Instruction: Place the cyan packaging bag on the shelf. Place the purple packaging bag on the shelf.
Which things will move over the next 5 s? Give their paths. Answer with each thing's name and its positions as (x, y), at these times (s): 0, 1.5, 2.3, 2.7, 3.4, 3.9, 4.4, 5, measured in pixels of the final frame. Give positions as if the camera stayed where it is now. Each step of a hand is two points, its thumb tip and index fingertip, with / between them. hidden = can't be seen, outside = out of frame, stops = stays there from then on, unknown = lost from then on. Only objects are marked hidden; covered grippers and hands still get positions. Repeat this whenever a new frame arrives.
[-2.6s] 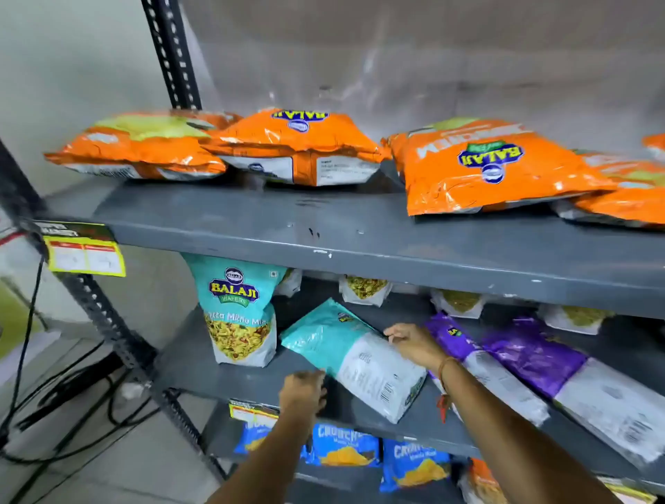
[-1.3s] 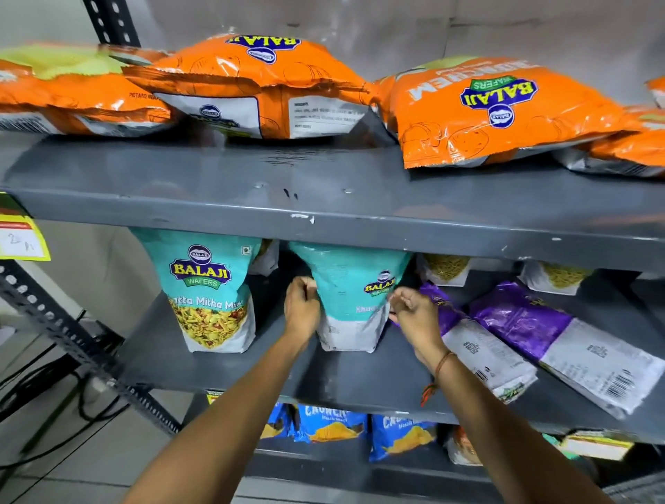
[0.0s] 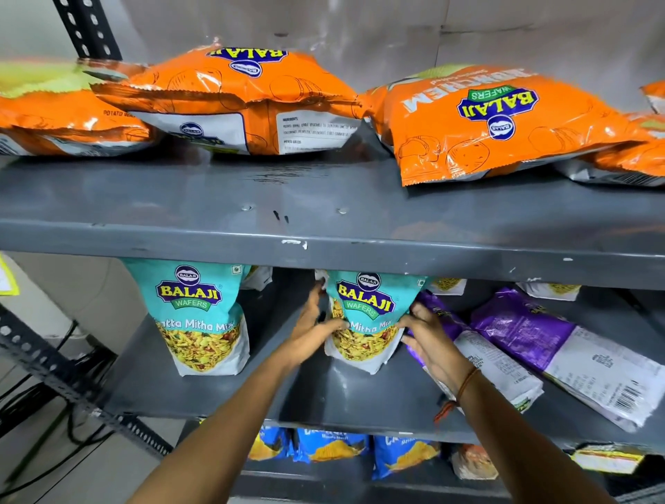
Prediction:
purple Aloo Sev snack bag: (484, 358) (465, 361) (492, 328) (504, 335) (512, 336) (498, 331) stops
purple Aloo Sev snack bag: (572, 355) (572, 355) (572, 355) (572, 355) (572, 355) (572, 355) (560, 362) (561, 337)
left hand: (348, 326)/(333, 287) (436, 371)/(436, 383) (445, 334)/(442, 336) (479, 371)/(479, 379) (499, 348)/(478, 310) (495, 348)/(453, 331) (583, 382)/(580, 386) (574, 350)/(584, 352)
right hand: (395, 328)/(387, 307) (493, 352)/(493, 354) (538, 346)/(535, 340) (510, 389)/(525, 359) (530, 352)/(542, 367) (547, 341)/(537, 326) (636, 339)/(630, 344) (654, 333)/(643, 331)

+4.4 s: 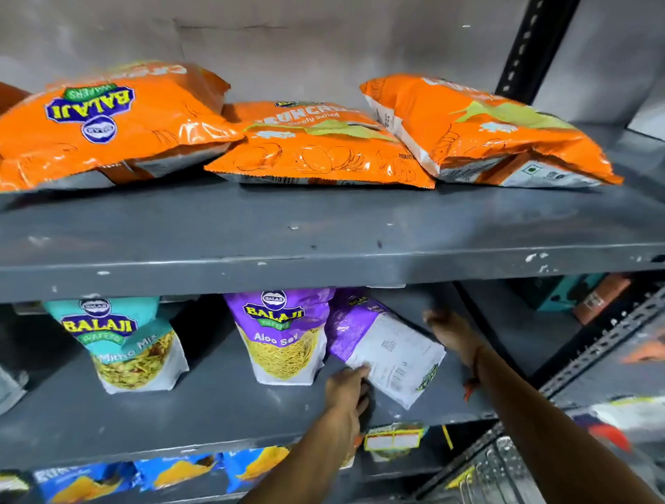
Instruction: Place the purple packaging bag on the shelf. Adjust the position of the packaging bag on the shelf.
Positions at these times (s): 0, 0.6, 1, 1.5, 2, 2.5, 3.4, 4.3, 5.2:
purple Aloo Sev snack bag: (384, 348) (395, 324) (408, 316) (418, 321) (439, 322) (414, 317) (429, 318) (431, 331) (431, 331)
left hand: (370, 368)/(367, 373) (370, 338)/(369, 340) (373, 315)/(372, 315) (392, 346)/(392, 346) (423, 343)/(389, 307) (416, 336)/(395, 319) (345, 371)/(331, 358) (282, 368)/(260, 340) (117, 386)/(100, 342)
right hand: (426, 320)/(422, 325) (439, 313)/(428, 313) (452, 319)/(444, 321) (427, 363)/(441, 342) (456, 338)/(449, 321) (448, 313)/(438, 303) (436, 336)/(459, 316) (299, 368)/(307, 332) (153, 384)/(176, 336)

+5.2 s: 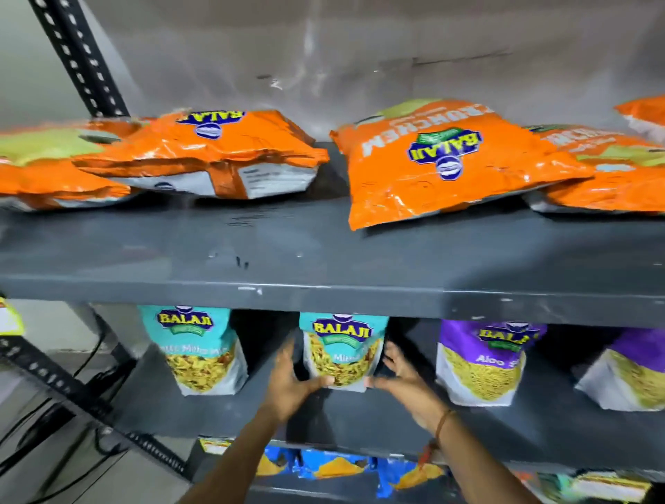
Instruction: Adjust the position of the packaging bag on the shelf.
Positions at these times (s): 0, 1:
left hand: (335, 384)/(305, 341) (197, 390)/(155, 367)
right hand: (365, 387)/(373, 343) (222, 397)/(243, 346)

